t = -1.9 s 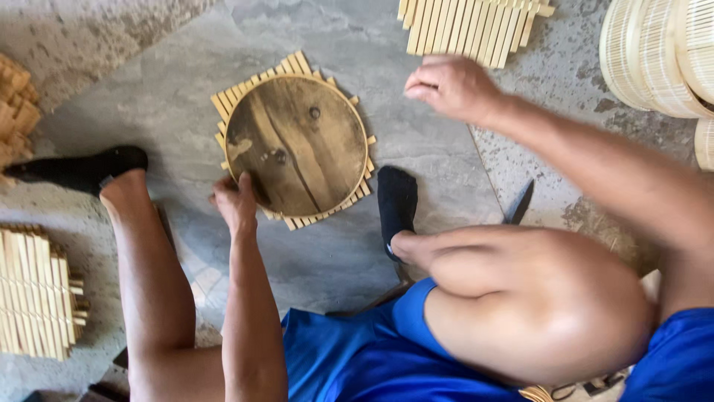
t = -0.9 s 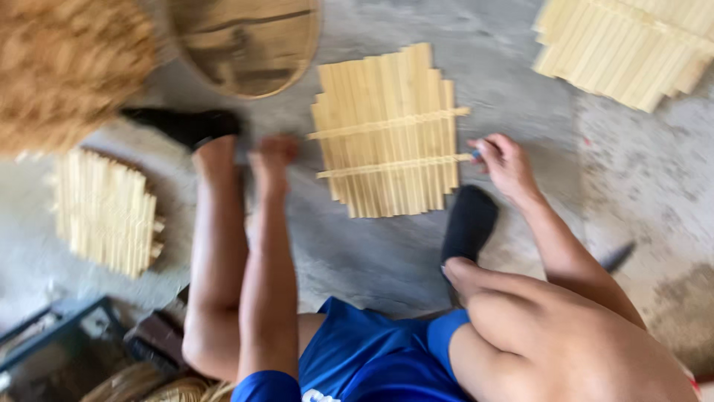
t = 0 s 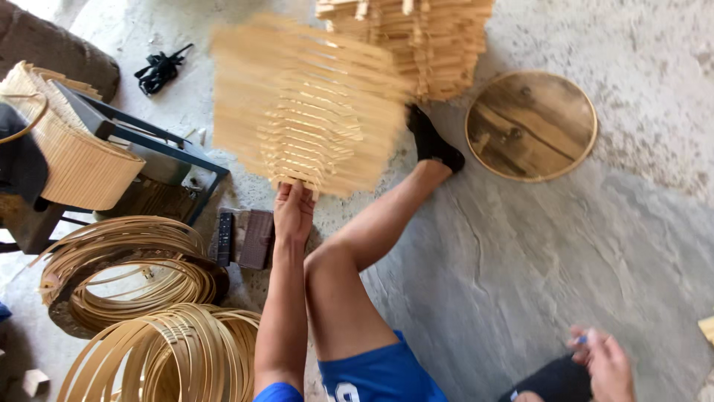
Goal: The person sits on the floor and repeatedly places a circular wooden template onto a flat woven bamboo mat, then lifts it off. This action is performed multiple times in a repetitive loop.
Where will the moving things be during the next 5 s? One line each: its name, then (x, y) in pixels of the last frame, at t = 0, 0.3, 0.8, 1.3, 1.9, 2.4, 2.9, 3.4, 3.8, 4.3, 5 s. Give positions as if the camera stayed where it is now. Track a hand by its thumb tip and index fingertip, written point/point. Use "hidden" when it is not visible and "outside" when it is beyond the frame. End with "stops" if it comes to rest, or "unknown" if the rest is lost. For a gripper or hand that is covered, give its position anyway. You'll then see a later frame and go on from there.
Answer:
round wooden template: (531, 126) (531, 126) (531, 126) (531, 126) (531, 126) (531, 126) (531, 126) (531, 126) (531, 126) (531, 126) (535, 102)
woven bamboo slat mat: (307, 106) (286, 118) (298, 109) stops
woven bamboo slat mat: (707, 332) (707, 332) (707, 332) (707, 332) outside (673, 257) (502, 262) (505, 254) (488, 246) (493, 255) (509, 246)
small blue pen: (580, 341) (549, 356) (547, 350) hidden hidden hidden (560, 319) (602, 313) (550, 302) (545, 300) (539, 295)
left hand: (299, 181)/(298, 182) (286, 150)/(287, 151) (330, 154)/(327, 168) (595, 242)/(589, 248) (699, 295)/(691, 286) (600, 246)/(595, 249) (442, 235)/(439, 236) (439, 195)/(455, 212) (426, 221)/(428, 214) (446, 182)/(452, 181) (471, 139)/(466, 141)
right hand: (591, 325)/(580, 325) (551, 334)/(541, 334) (558, 340)/(547, 340) (546, 337)/(540, 336) (567, 337)/(560, 336) (573, 334)/(563, 330) (575, 315)/(565, 316) (613, 317)/(599, 311) (560, 295)/(555, 297) (555, 296)/(547, 297) (552, 292)/(539, 290)

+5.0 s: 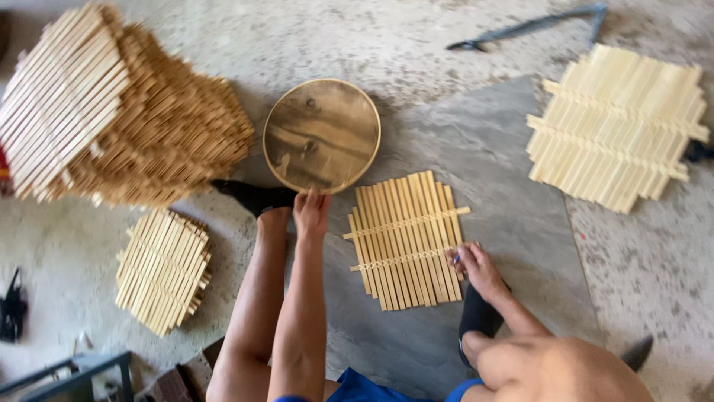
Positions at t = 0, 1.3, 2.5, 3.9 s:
round wooden template: (321, 136) (410, 238) (408, 229) (408, 229)
small blue pen: (456, 258) (484, 250) (490, 239) (495, 229)
left hand: (313, 189)/(311, 193) (351, 260)/(351, 257) (346, 255)/(347, 254) (355, 257)/(355, 256)
right hand: (461, 249)/(455, 252) (491, 240)/(487, 243) (497, 229)/(489, 235) (498, 216)/(495, 221)

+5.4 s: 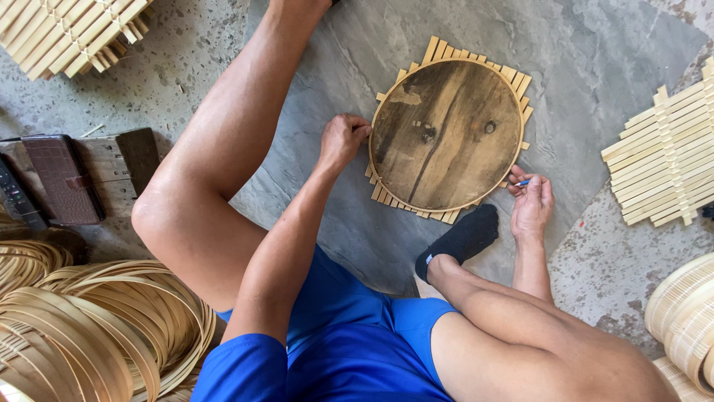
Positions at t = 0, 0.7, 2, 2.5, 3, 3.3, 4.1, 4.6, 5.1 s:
woven bamboo slat mat: (450, 131) (448, 131) (449, 132) (448, 139) (458, 142) (459, 140) (463, 125) (439, 118) (439, 118)
small blue pen: (521, 183) (522, 184) (520, 184) (512, 188) (527, 195) (528, 193) (524, 184) (549, 179) (456, 88)
left hand: (370, 129)/(369, 125) (369, 130)/(369, 127) (370, 131)/(368, 127) (373, 134)/(370, 130) (375, 136)/(373, 131) (375, 136)/(372, 131) (364, 115)/(366, 121) (389, 126)/(397, 109) (435, 133)/(450, 97)
right hand: (536, 177)/(527, 177) (536, 178)/(528, 178) (535, 178)/(527, 179) (527, 185)/(516, 183) (541, 189)/(528, 188) (541, 188)/(529, 187) (540, 180)/(529, 180) (562, 170)/(554, 172) (463, 89)/(461, 81)

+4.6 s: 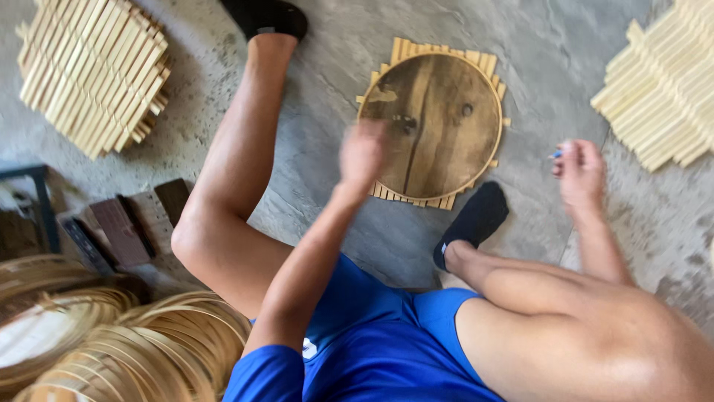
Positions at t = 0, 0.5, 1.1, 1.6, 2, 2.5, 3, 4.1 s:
small blue pen: (556, 155) (425, 92) (448, 75) (464, 64) (476, 55) (510, 128) (499, 172) hidden
left hand: (382, 141)/(385, 124) (428, 137)/(434, 102) (429, 135)/(437, 100) (431, 136)/(440, 97) (435, 146)/(441, 100) (435, 169)/(441, 100) (435, 160)/(443, 100) (446, 138)/(453, 99)
right hand: (565, 143)/(559, 147) (430, 90)/(428, 85) (364, 77)/(365, 83) (399, 59)/(397, 57) (480, 56)/(480, 51) (514, 133)/(517, 126) (502, 173)/(505, 169) (365, 178)/(366, 172)

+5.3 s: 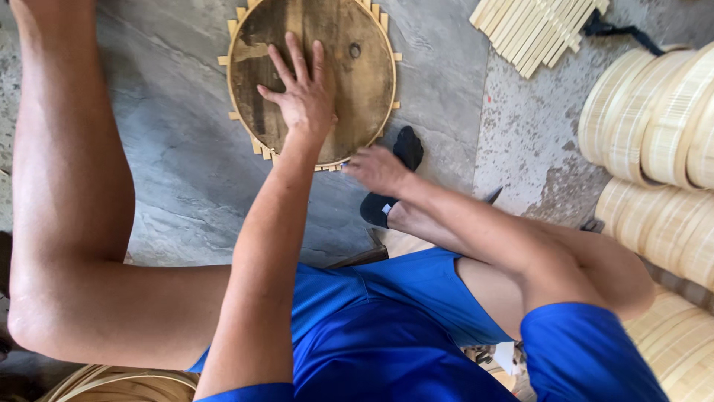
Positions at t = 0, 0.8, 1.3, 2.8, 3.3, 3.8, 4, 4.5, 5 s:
round wooden template: (311, 74) (311, 74) (321, 108) outside stops
woven bamboo slat mat: (310, 74) (310, 74) (310, 74) outside outside stops
woven bamboo slat mat: (538, 20) (538, 20) (538, 20) (538, 20) (538, 20) (538, 20) (538, 20) outside (505, 36)
small blue pen: (346, 165) (413, 79) (451, 118) (410, 134) (389, 150) (369, 146) (362, 145) (373, 140) (382, 126)
left hand: (333, 122)/(317, 39) (326, 127)/(307, 41) (253, 106)/(244, 111) outside outside (60, 19)/(77, 30) outside/(328, 7) outside (336, 54)/(335, 50)
right hand: (356, 173)/(345, 170) (419, 96)/(413, 94) (454, 107)/(454, 112) (407, 113)/(403, 122) (378, 128)/(374, 136) (369, 142)/(362, 145) (368, 134)/(359, 139) (378, 125)/(370, 131) (411, 117)/(399, 120)

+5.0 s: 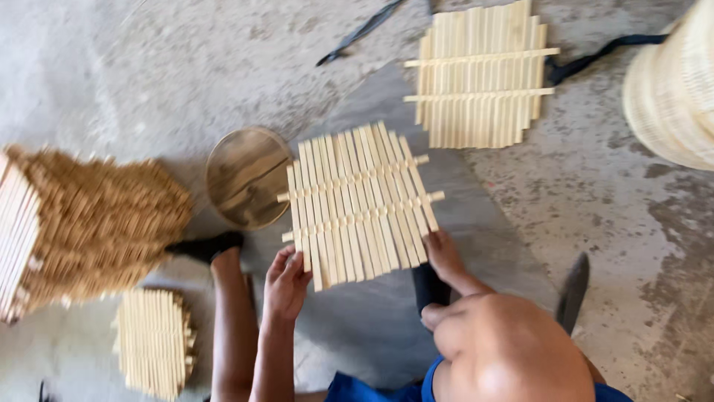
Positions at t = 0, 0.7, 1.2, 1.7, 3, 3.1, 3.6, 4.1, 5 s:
round wooden template: (251, 178) (251, 178) (251, 178) (251, 178) (334, 240) (334, 241) (326, 238) stops
woven bamboo slat mat: (359, 205) (324, 229) (351, 223) (374, 235) (345, 237) (346, 239) (339, 238) (339, 237) (345, 234)
small blue pen: (384, 256) (363, 248) (382, 234) (393, 241) (399, 252) (399, 250) (391, 231) (393, 231) (398, 226)
left hand: (297, 253)/(300, 248) (233, 304)/(237, 290) (278, 278)/(277, 271) (262, 242)/(264, 237) (288, 265)/(291, 259) (288, 266)/(289, 261) (289, 281)/(290, 281) stops
right hand: (421, 229)/(417, 234) (361, 234)/(361, 234) (378, 228)/(382, 228) (388, 233)/(393, 232) (395, 240)/(399, 240) (396, 240)/(400, 240) (389, 221)/(391, 225) (390, 221)/(393, 226) (399, 216)/(399, 219)

